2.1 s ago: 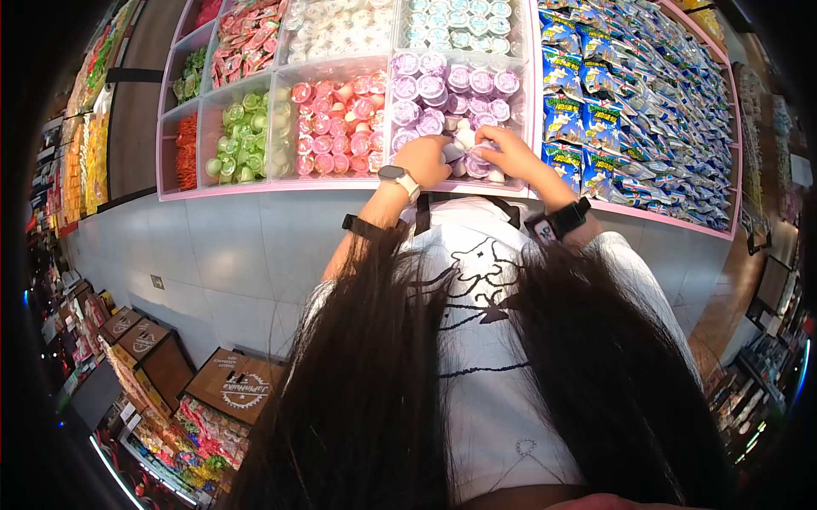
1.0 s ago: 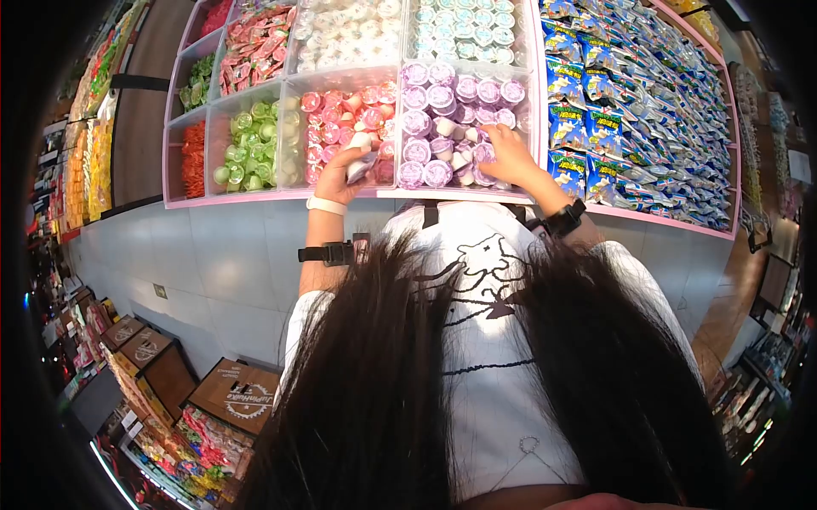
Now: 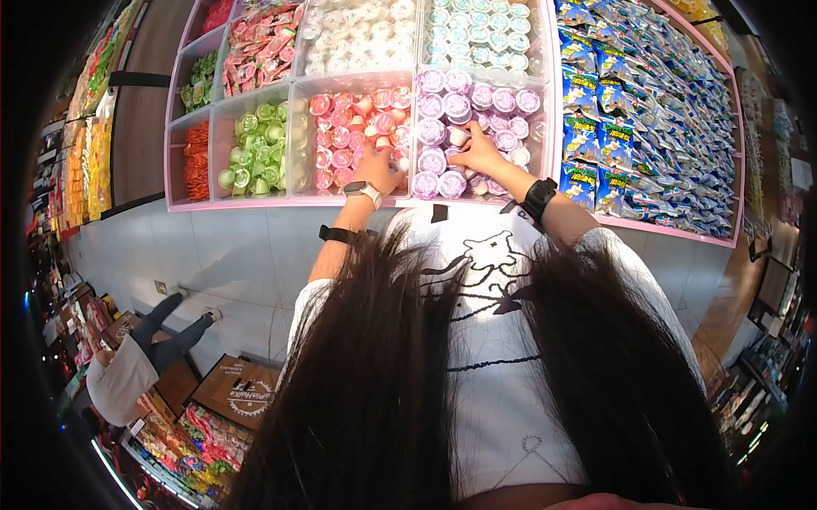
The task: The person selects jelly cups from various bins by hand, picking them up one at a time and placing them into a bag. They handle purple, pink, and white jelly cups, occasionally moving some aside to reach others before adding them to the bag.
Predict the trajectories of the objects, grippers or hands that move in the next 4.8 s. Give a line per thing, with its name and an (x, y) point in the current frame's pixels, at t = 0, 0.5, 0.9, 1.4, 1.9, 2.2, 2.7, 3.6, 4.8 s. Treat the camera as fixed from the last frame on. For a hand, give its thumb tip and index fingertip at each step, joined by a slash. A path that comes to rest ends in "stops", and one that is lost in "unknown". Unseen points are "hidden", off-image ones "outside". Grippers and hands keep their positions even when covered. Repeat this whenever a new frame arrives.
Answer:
purple-lidded white jelly cup: (457, 135) (456, 134) (456, 132) (464, 132) (463, 130) (470, 128) (494, 125) hidden hidden
left hand: (400, 174)/(391, 150) (411, 152)/(407, 136) (467, 172)/(463, 162) (465, 168)/(458, 152) (467, 170)/(461, 158) (471, 170)/(465, 159) (480, 166)/(466, 157) (376, 183)/(360, 179) (485, 161)/(483, 139)
right hand: (449, 161)/(464, 129) (456, 146)/(461, 131) (453, 142)/(465, 135) (461, 142)/(466, 133) (462, 140)/(460, 125) (467, 138)/(466, 123) (490, 132)/(494, 118) (412, 134)/(406, 126) (496, 174)/(500, 138)

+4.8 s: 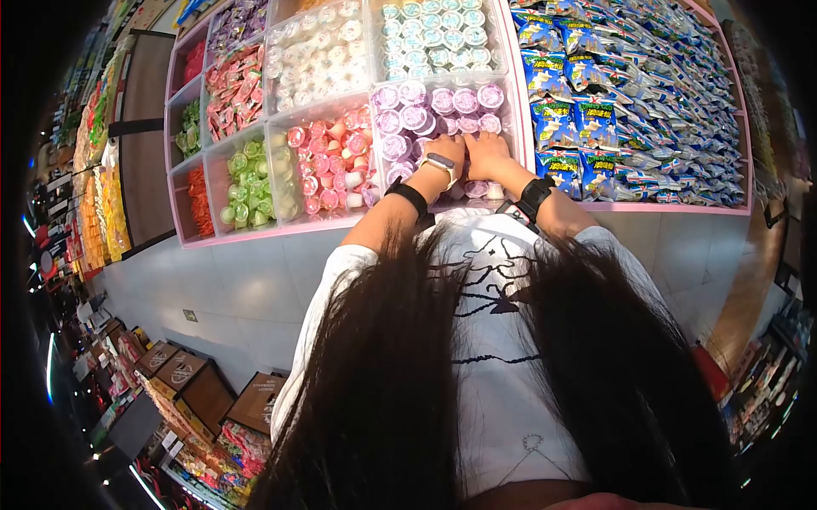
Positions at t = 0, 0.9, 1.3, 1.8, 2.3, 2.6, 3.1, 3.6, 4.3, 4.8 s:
handful of purple jelly cups: hidden hidden hidden (476, 183) (484, 186) (485, 185) (457, 141) (351, 173) (353, 174) (349, 183)
left hand: (458, 165)/(452, 143) (455, 173)/(461, 159) (460, 172)/(459, 161) (462, 185)/(459, 165) (477, 202)/(466, 168) (483, 201)/(472, 164) (456, 177)/(437, 114) (364, 199)/(338, 160) (359, 198)/(340, 157) (405, 180)/(398, 166)
right hand: (471, 176)/(470, 139) (478, 192)/(472, 163) (493, 200)/(479, 179) (496, 198)/(472, 174) (499, 200)/(487, 180) (495, 201)/(484, 182) (445, 153)/(433, 127) (352, 186)/(351, 163) (491, 155)/(482, 131) (471, 193)/(454, 160)

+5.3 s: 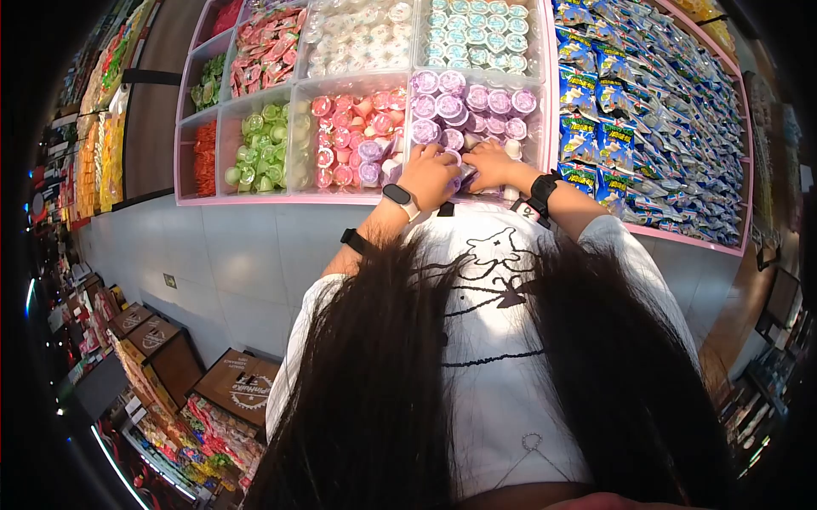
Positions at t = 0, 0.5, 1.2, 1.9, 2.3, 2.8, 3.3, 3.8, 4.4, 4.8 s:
purple-lidded white jelly cup: hidden hidden hidden hidden hidden hidden hidden (474, 182) (476, 178) (480, 161)
left hand: (448, 188)/(455, 172) (460, 195)/(456, 175) (463, 193)/(453, 170) (463, 193)/(454, 168) (463, 193)/(454, 169) (464, 192)/(455, 167) (464, 191)/(455, 169) (464, 189)/(455, 169) (464, 189)/(458, 166) (456, 174)/(457, 153)
right hand: (471, 190)/(466, 164) (472, 177)/(471, 164) (477, 182)/(476, 175) (494, 187)/(495, 183) (492, 190)/(493, 179) (476, 193)/(469, 163) (479, 195)/(474, 176) (477, 196)/(465, 177) (477, 195)/(471, 174) (479, 173)/(478, 150)

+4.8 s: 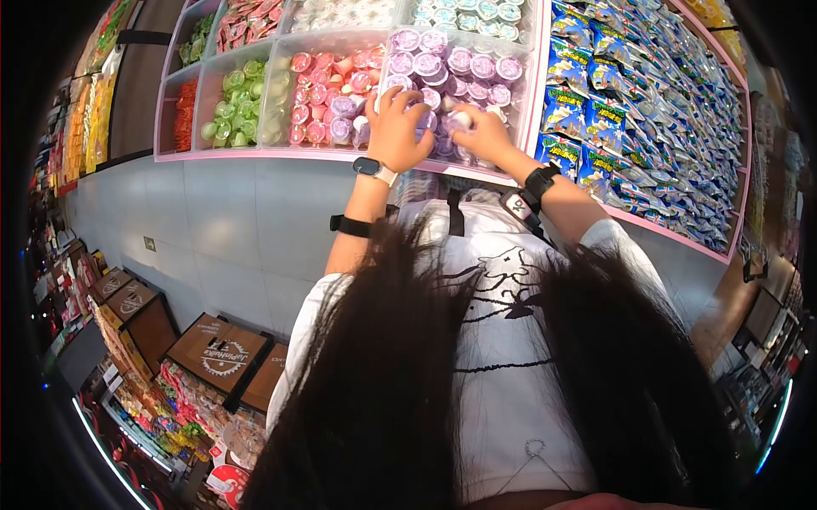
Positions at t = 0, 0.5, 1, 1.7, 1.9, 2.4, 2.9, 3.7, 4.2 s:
small bunch of purple jelly cups: (425, 124) (331, 115) (321, 108) (353, 97) stops
purple-lidded white jelly cup: (457, 124) (362, 82) (349, 96) (374, 95) stops
left hand: (426, 130)/(428, 109) (331, 136)/(320, 114) (338, 135)/(327, 91) (358, 118)/(354, 87) (361, 120)/(349, 90) stops
right hand: (453, 134)/(454, 111) (347, 94)/(351, 70) (339, 108)/(352, 80) (482, 142)/(472, 107) (483, 156)/(477, 113) (483, 159)/(488, 130) (481, 163)/(490, 137) (506, 167)/(493, 154) (509, 167)/(482, 157)

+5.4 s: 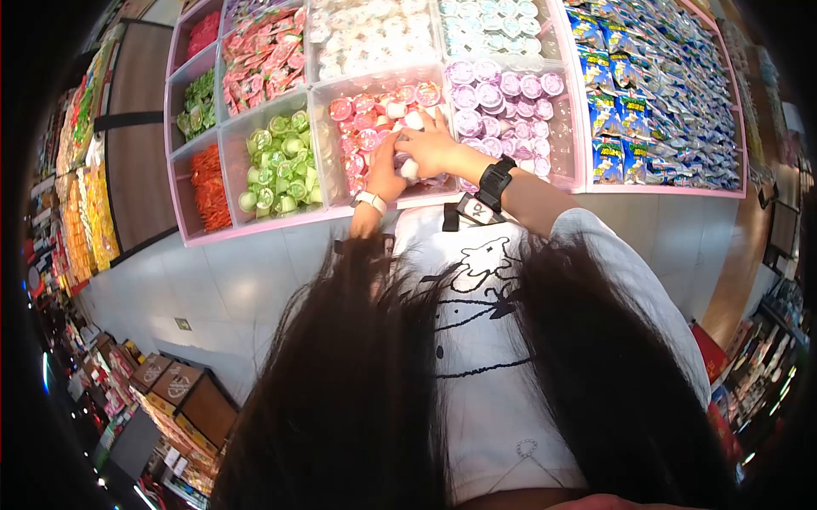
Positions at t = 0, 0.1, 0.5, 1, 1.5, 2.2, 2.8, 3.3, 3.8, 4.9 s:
handful of purple jelly cups: (408, 158) (411, 157) (422, 132) stops
left hand: (411, 175)/(398, 133) (411, 177)/(400, 131) (420, 184)/(409, 131) (426, 179)/(406, 132) (428, 176)/(407, 133) (426, 174)/(406, 133) stops
right hand: (421, 167)/(402, 147) (422, 161)/(405, 147) (544, 148)/(546, 134) (536, 144)/(529, 136) (536, 152)/(539, 144) (539, 140)/(534, 138) (523, 154)/(534, 162) (533, 155)/(542, 156) (539, 148)/(540, 152) (527, 158)/(519, 147)

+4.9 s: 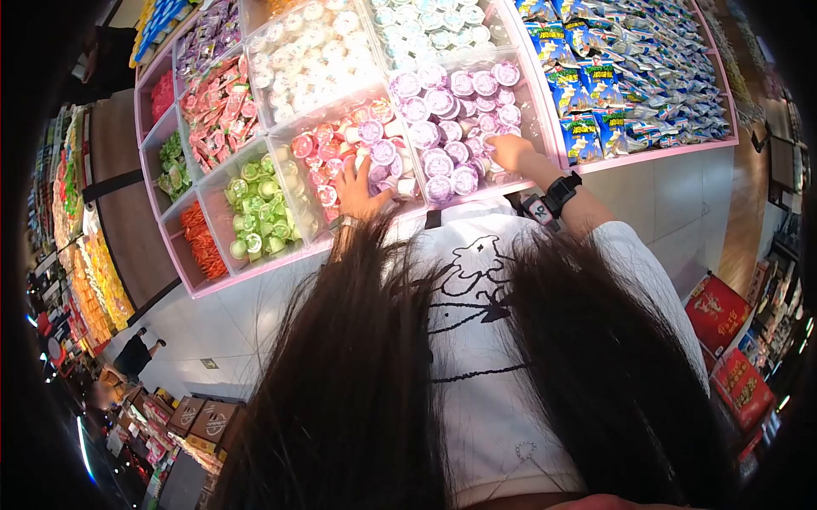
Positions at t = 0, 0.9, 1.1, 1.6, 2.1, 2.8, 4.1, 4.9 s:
right hand: (496, 154)/(487, 142) (480, 74)/(475, 87) (481, 73)/(476, 89) (488, 82)/(484, 86) (493, 78)/(488, 82) (504, 74)/(499, 83) (504, 75)/(504, 77) (487, 97)/(491, 95)

